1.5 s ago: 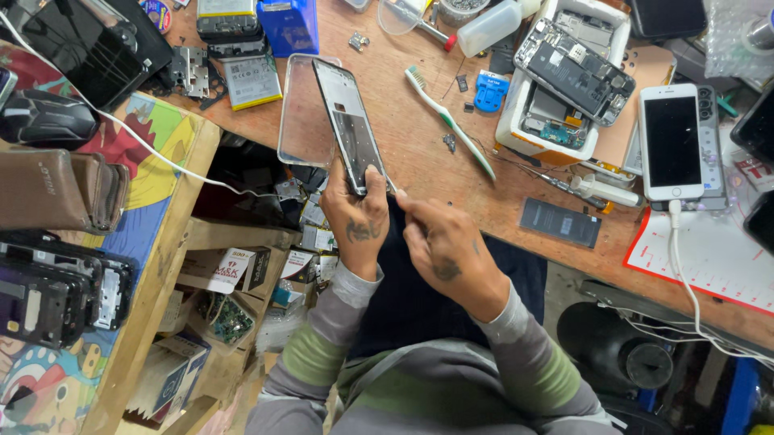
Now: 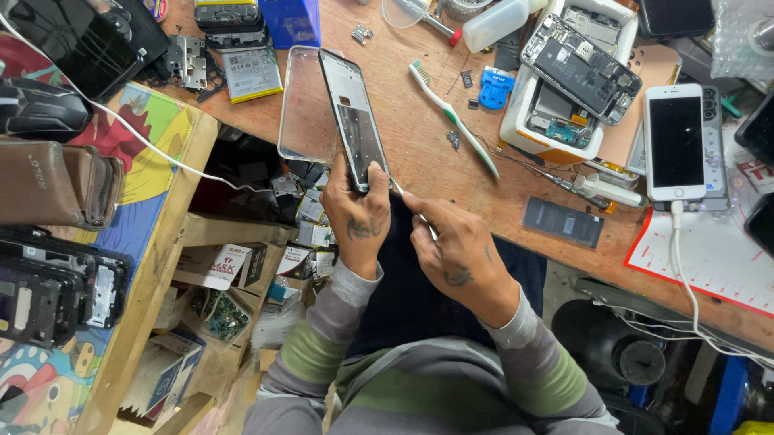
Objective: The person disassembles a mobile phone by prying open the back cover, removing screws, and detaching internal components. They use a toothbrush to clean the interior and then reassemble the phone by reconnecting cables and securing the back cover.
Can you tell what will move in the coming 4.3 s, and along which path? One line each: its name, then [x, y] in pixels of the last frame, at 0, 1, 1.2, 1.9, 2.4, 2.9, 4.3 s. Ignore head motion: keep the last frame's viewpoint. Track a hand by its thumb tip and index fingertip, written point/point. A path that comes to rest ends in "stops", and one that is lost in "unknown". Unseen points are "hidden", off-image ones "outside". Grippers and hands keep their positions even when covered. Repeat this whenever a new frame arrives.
metal tweezers: [414, 208] [406, 200] [410, 202] [414, 209] [413, 209] [410, 203] [397, 190]
right hand: [416, 225]/[407, 197] [410, 220]/[404, 188] [413, 215]/[405, 186] [415, 224]/[407, 195] [416, 226]/[408, 197] [415, 224]/[407, 193] [399, 204]/[391, 173]

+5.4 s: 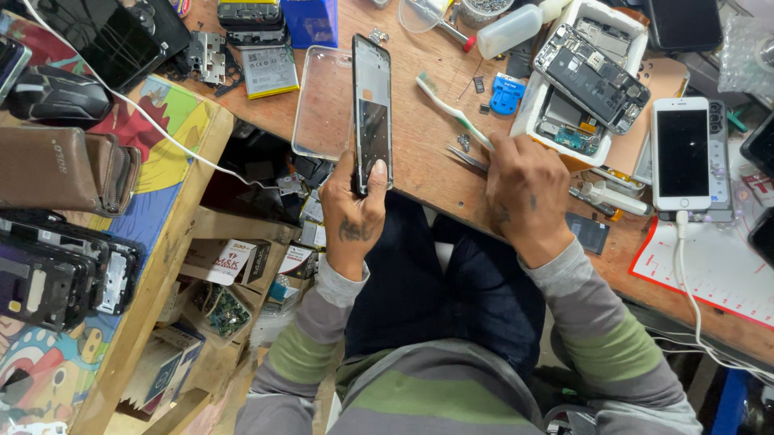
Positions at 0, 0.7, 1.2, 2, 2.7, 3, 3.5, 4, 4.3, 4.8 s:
gray and black phone frame: [373, 114] [364, 120] [372, 117] [366, 116] [362, 105] [359, 158] [359, 180] [370, 188] stops
green and white toothbrush: [468, 126] [402, 125] [439, 280] [481, 248] [472, 124] stops
metal tweezers: [486, 169] [486, 169] [486, 169] [486, 169] [486, 169] [486, 169] [497, 169] [481, 173] [438, 176] [422, 166]
left hand: [382, 159]/[373, 169] [379, 161]/[376, 162] [381, 157]/[376, 161] [379, 152]/[375, 145] [376, 168]/[389, 166] [380, 199]/[380, 199] [408, 221]/[367, 136] [419, 209]/[373, 142] [413, 209]/[384, 151] [413, 206]/[375, 143]
right hand: [489, 154]/[494, 139] [411, 146]/[408, 122] [457, 286]/[449, 258] [508, 255]/[498, 239] [444, 171]/[451, 139] [422, 181]/[406, 173] [475, 178]/[481, 155] [460, 176]/[468, 166] [426, 186]/[427, 172] [423, 194]/[416, 169]

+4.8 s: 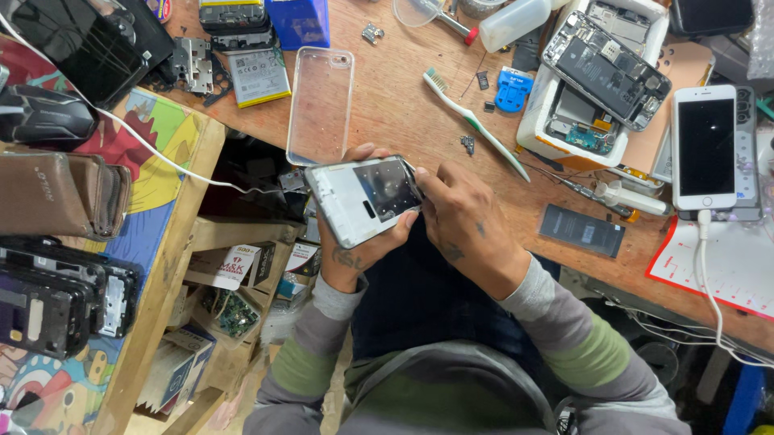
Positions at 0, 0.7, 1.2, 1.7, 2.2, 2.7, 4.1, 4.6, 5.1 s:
gray and black phone frame: [364, 198] [358, 169] [375, 199] [375, 194] [377, 198] stops
metal tweezers: [420, 181] [422, 171] [436, 182] [431, 177] [435, 178] [449, 185] [437, 178] [450, 186] [448, 187]
left hand: [414, 216]/[373, 150] [409, 192]/[361, 132] [426, 215]/[376, 149] [424, 211]/[380, 145] [427, 215]/[380, 148] [429, 216]/[384, 150] [430, 215]/[383, 150] [425, 213]/[382, 152] [423, 214]/[382, 153]
right hand: [425, 200]/[417, 175] [433, 194]/[417, 166] [435, 198]/[429, 181] stops

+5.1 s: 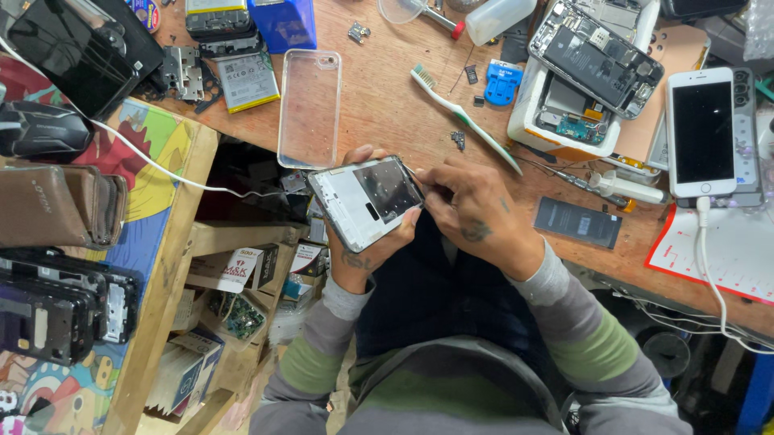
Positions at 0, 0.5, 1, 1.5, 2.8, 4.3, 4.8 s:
gray and black phone frame: [365, 201] [361, 196] [360, 187] [361, 194] [354, 185] [365, 138] [348, 156]
left hand: [416, 211]/[370, 152] [412, 211]/[392, 170] [412, 200]/[382, 155] [412, 206]/[385, 161] [403, 201]/[359, 141] [393, 160]/[398, 144] [374, 164]/[364, 130]

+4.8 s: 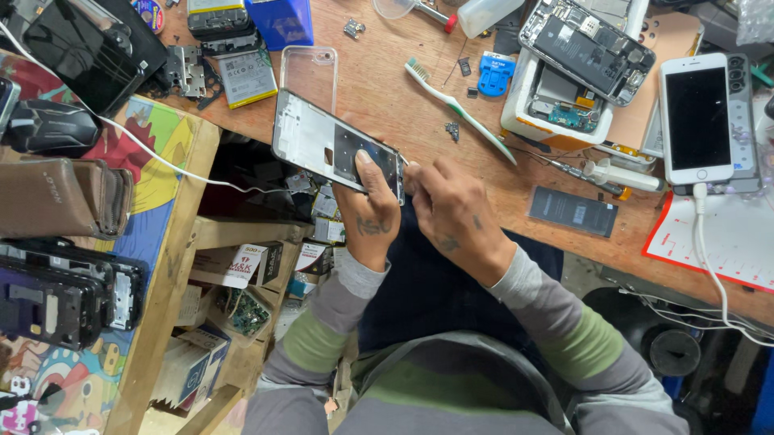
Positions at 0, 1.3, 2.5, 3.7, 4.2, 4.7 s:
gray and black phone frame: [339, 147] [333, 121] [332, 139] [374, 169] [325, 168] [320, 140]
metal tweezers: [414, 172] [422, 166] [429, 169] [435, 193] [460, 179] [495, 164]
left hand: [363, 154]/[354, 122] [360, 128]/[378, 125] [356, 143]/[357, 123] [392, 213]/[406, 169] [353, 196]/[354, 146] [355, 146]/[336, 99]
right hand: [416, 187]/[412, 172] [418, 175]/[415, 164] [421, 172]/[419, 157] [426, 201]/[423, 179] [450, 192]/[451, 172] [495, 155]/[499, 131]

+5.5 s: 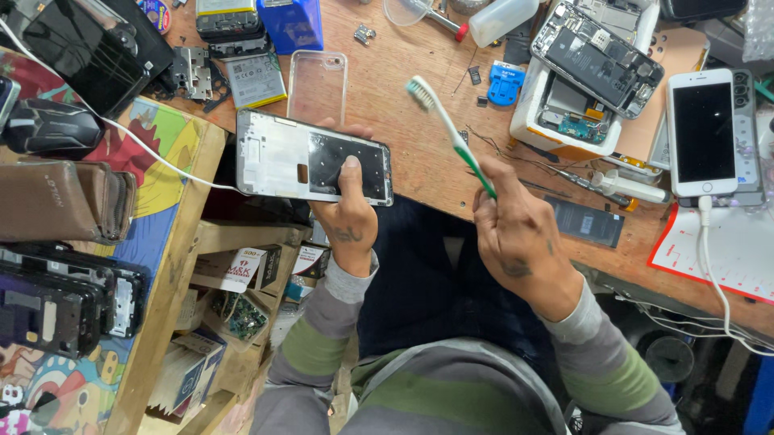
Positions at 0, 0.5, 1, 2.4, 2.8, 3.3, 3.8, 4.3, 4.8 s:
gray and black phone frame: [314, 160] [295, 149] [277, 157] [278, 145] [271, 151] [318, 175] [339, 184] [356, 207] [367, 220]
green and white toothbrush: [466, 153] [450, 209] [457, 214] [459, 249] [457, 236] [454, 146] [458, 170] [465, 138] [465, 138]
metal tweezers: [510, 178] [516, 181] [516, 181] [516, 181] [516, 181] [516, 181] [516, 181] [443, 199] [418, 198]
left hand: [350, 162]/[329, 123] [328, 152]/[322, 118] [314, 155]/[300, 112] [297, 149]/[309, 106] [290, 154]/[306, 111] [349, 153]/[339, 115] [370, 162]/[337, 130] [377, 180]/[352, 160] [386, 190]/[365, 180]
right hand: [479, 191]/[480, 162] [462, 230]/[453, 196] [463, 237]/[458, 201] [465, 269]/[458, 238] [468, 254]/[461, 221] [469, 164]/[469, 139] [505, 183]/[513, 170] [447, 215]/[441, 196] [427, 220]/[419, 205]

